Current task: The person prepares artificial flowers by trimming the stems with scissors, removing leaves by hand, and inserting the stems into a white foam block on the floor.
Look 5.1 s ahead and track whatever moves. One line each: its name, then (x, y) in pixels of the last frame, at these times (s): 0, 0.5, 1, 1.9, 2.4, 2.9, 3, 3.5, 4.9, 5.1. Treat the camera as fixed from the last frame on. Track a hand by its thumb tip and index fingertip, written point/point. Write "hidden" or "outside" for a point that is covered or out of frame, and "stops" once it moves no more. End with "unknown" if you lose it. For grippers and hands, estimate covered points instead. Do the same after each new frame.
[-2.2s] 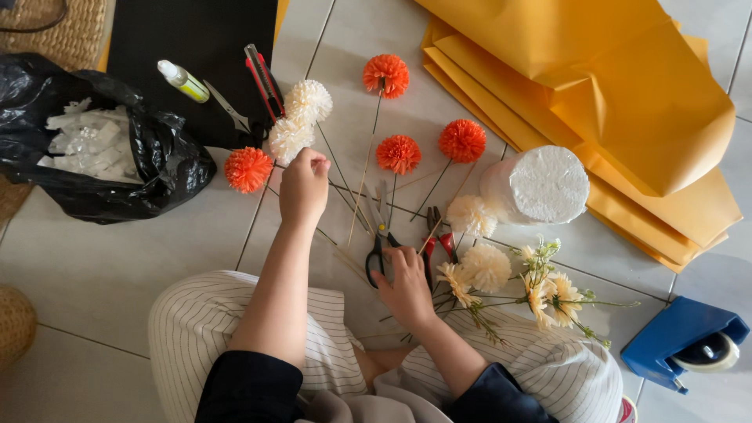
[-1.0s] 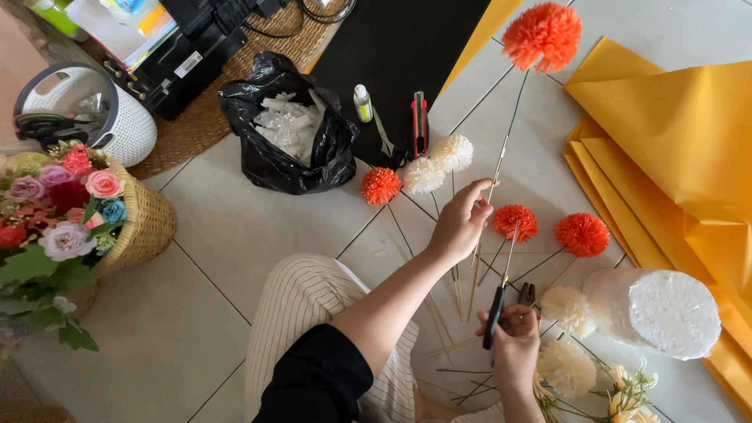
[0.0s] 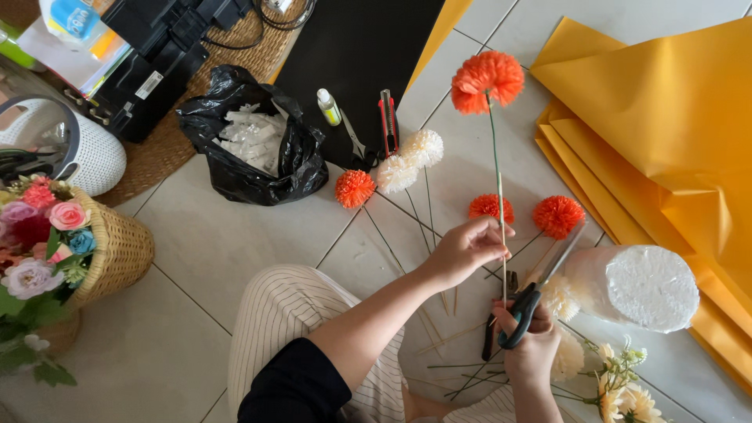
orange pompom flower with green stem: (488, 82) (501, 72) (472, 41) (549, 114) (489, 125) (434, 156) (500, 102) outside (556, 83) (419, 138)
black-handled scissors: (532, 293) (524, 294) (499, 281) (507, 280) (503, 279) (511, 340) (507, 359) outside (511, 390) (470, 387)
thin wooden skewer: (503, 241) (492, 244) (478, 228) (491, 266) (459, 265) (433, 367) (441, 374) outside (514, 364) (487, 412)
left hand: (504, 251)/(510, 240) (494, 232)/(502, 218) (475, 213)/(477, 185) (496, 246)/(504, 232) (465, 240)/(469, 217) (434, 326)/(438, 293) (447, 345)/(451, 306) outside/(540, 417) (478, 363)/(478, 332) (465, 331)/(450, 290)
right hand: (496, 310)/(504, 306) (484, 313)/(496, 308) (473, 307)/(481, 301) (489, 305)/(495, 296) (487, 300)/(489, 295) (493, 378)/(490, 348) (488, 405)/(487, 366) outside outside/(499, 391) outside/(482, 402)

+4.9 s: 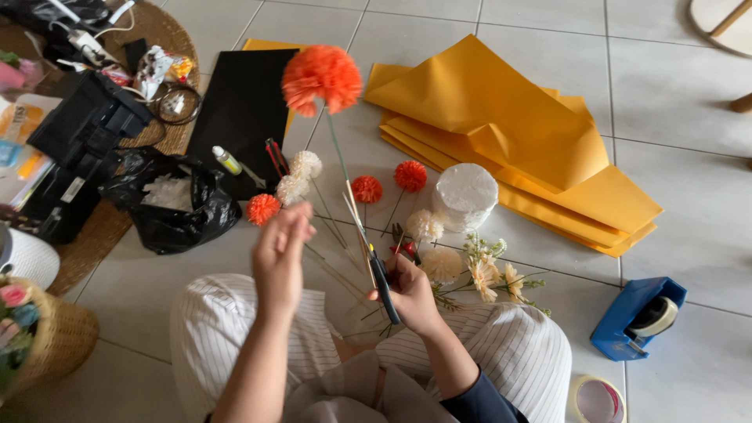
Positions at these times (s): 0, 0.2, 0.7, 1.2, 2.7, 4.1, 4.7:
orange pompom flower with green stem: (322, 81) (241, 121) (207, 148) (204, 158) (246, 173) (274, 187) (244, 198)
black-handled scissors: (376, 266) (351, 277) (340, 286) (339, 289) (349, 284) (359, 256) (359, 256)
thin wooden skewer: (363, 241) (332, 251) (313, 260) (318, 269) (339, 280) (331, 253) (304, 276)
left hand: (307, 217)/(310, 208) (281, 191)/(268, 175) (254, 195)/(244, 186) (255, 202)/(248, 194) (286, 211)/(281, 203) (297, 208)/(296, 208) (260, 219)/(259, 219)
right hand: (363, 295)/(377, 277) (348, 314)/(370, 291) (340, 322)/(363, 301) (343, 330)/(347, 308) (348, 312)/(353, 304) (348, 286)/(347, 291) (321, 303)/(322, 321)

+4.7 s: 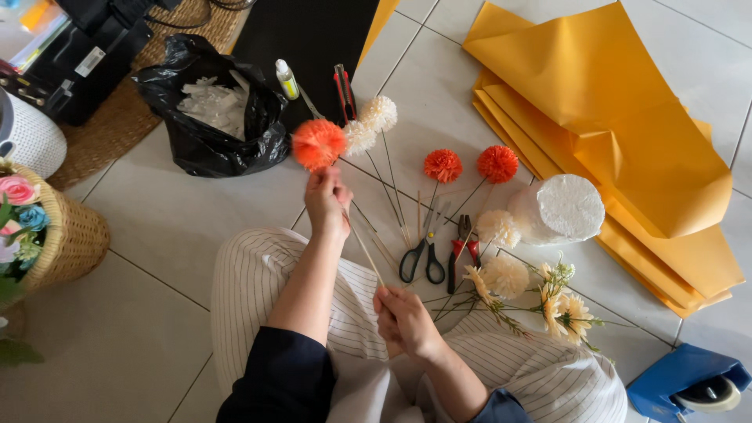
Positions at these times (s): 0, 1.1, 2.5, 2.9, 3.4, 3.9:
orange pompom flower with green stem: (318, 145) (238, 126) (535, 195) (537, 204) (550, 210) (594, 224)
thin wooden skewer: (368, 255) (427, 308) (519, 246) (508, 238) (518, 236) (551, 242)
left hand: (326, 170)/(326, 172) (257, 146)/(265, 147) (471, 278)/(475, 274) (467, 271)/(468, 266) (466, 279)/(463, 275) (468, 288)/(467, 286)
right hand: (382, 292)/(381, 314) (439, 361)/(433, 383) (478, 261)/(481, 259) (470, 261)/(476, 258) (479, 258)/(483, 260) (505, 259)/(509, 263)

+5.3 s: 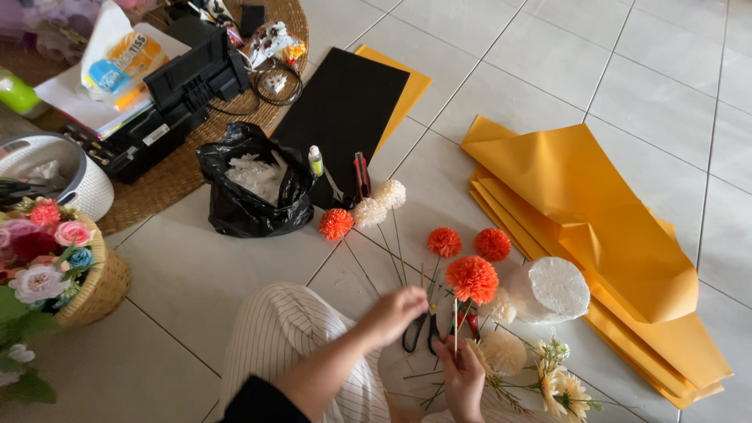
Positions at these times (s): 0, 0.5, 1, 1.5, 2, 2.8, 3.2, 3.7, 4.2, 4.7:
orange pompom flower with green stem: (472, 280) (397, 236) (343, 207) (380, 222) (424, 297) stops
thin wooden skewer: (456, 329) (439, 313) (451, 310) (446, 306) (438, 313) (429, 312) (447, 305) (432, 311) (435, 308) (436, 305)
left hand: (420, 301)/(425, 299) (414, 278)/(418, 281) (370, 243)/(376, 236) (402, 266)/(403, 263) (431, 288)/(432, 282) (422, 286)/(421, 286) (432, 313)/(432, 312) (428, 290)/(428, 275) (431, 299)/(427, 279) (434, 304)/(436, 302)
right hand: (440, 348)/(443, 340) (430, 344)/(428, 353) (442, 337)/(437, 340) (440, 337)/(434, 334) (441, 341)/(426, 336) (436, 344)/(428, 344) (450, 339)/(435, 340) (436, 343)/(425, 340) (437, 341)/(431, 338) (442, 340)/(431, 339)

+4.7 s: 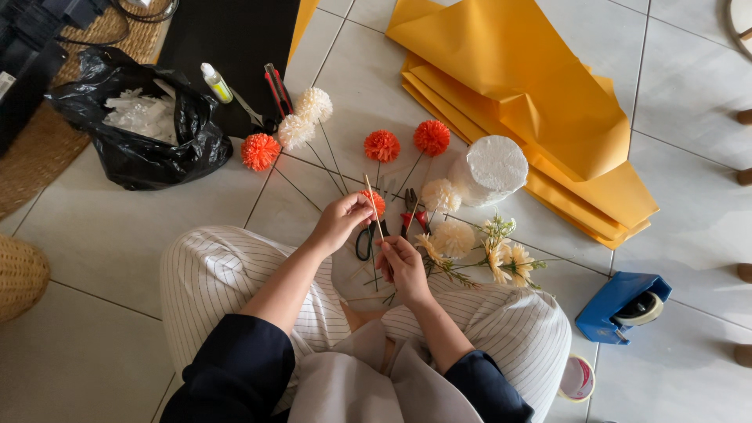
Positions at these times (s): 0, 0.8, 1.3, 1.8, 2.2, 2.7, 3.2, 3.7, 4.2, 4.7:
thin wooden skewer: (375, 211) (376, 212) (359, 220) (367, 220) (384, 224) (398, 215) (389, 218) stops
left hand: (372, 211)/(374, 209) (376, 212)/(376, 208) (349, 216)/(349, 218) (369, 216)/(369, 217) (377, 219)/(373, 223) (163, 105)/(162, 102) (145, 108)/(148, 116) (136, 107)/(142, 115) (145, 114)/(146, 106) (142, 125)/(128, 92)
right hand: (387, 243)/(377, 245) (383, 252)/(381, 248) (379, 254)/(385, 258) (381, 246)/(378, 244) (391, 249)/(393, 250) (402, 245)/(404, 246) (395, 246)/(396, 248) stops

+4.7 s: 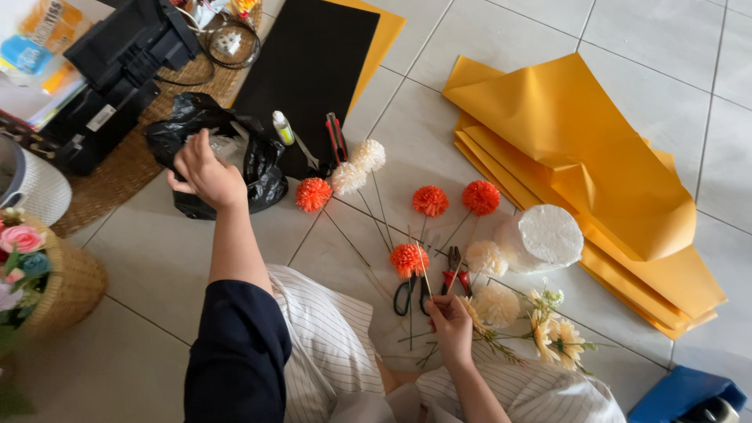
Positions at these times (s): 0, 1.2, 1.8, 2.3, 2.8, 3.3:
left hand: (215, 163)/(210, 135) (412, 258)/(412, 259) (419, 257)/(418, 249) (414, 260)/(414, 258) (404, 260)/(401, 261) (407, 250)/(407, 244)

